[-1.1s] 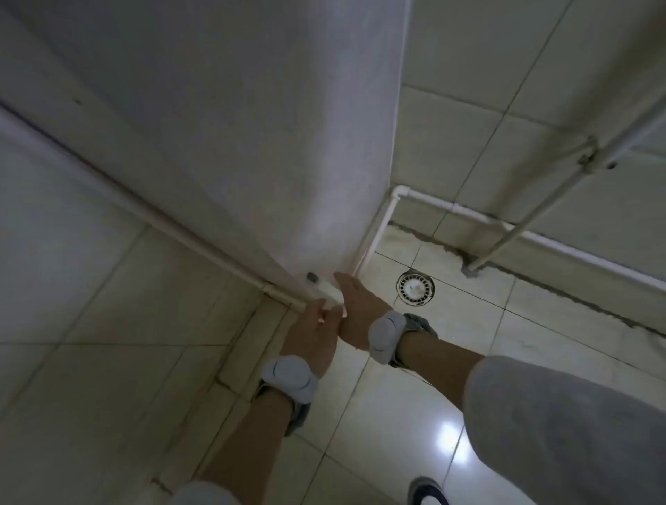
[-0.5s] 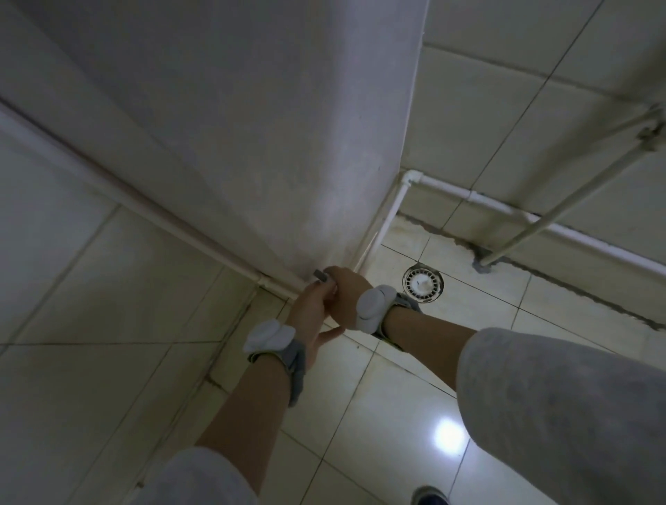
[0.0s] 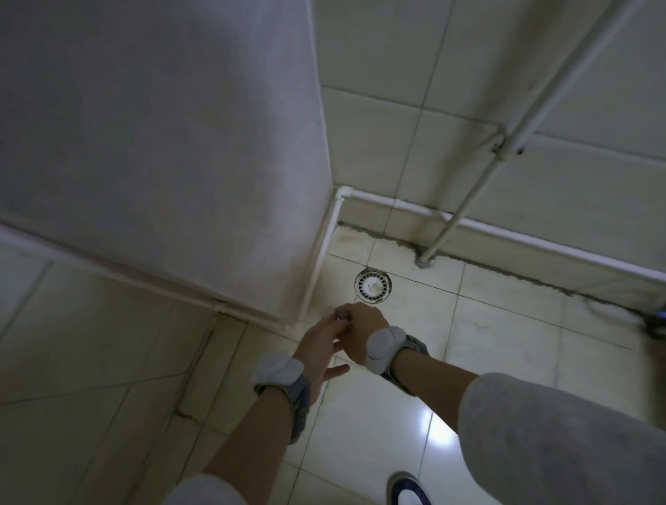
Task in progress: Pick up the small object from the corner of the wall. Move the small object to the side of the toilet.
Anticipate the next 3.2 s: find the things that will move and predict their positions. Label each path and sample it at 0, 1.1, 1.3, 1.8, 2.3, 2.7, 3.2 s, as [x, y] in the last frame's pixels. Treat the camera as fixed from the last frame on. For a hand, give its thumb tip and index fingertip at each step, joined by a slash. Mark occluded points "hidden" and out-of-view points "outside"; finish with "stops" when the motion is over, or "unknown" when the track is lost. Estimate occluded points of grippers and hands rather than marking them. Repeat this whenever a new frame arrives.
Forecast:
small white tube with dark cap: [341, 315] outside outside outside [622, 470] outside outside
left hand: [346, 321]/[351, 318] outside outside outside [626, 444]/[631, 461] outside outside
right hand: [344, 326]/[336, 317] outside outside outside/[652, 479] [625, 474]/[597, 454] outside/[656, 454] outside

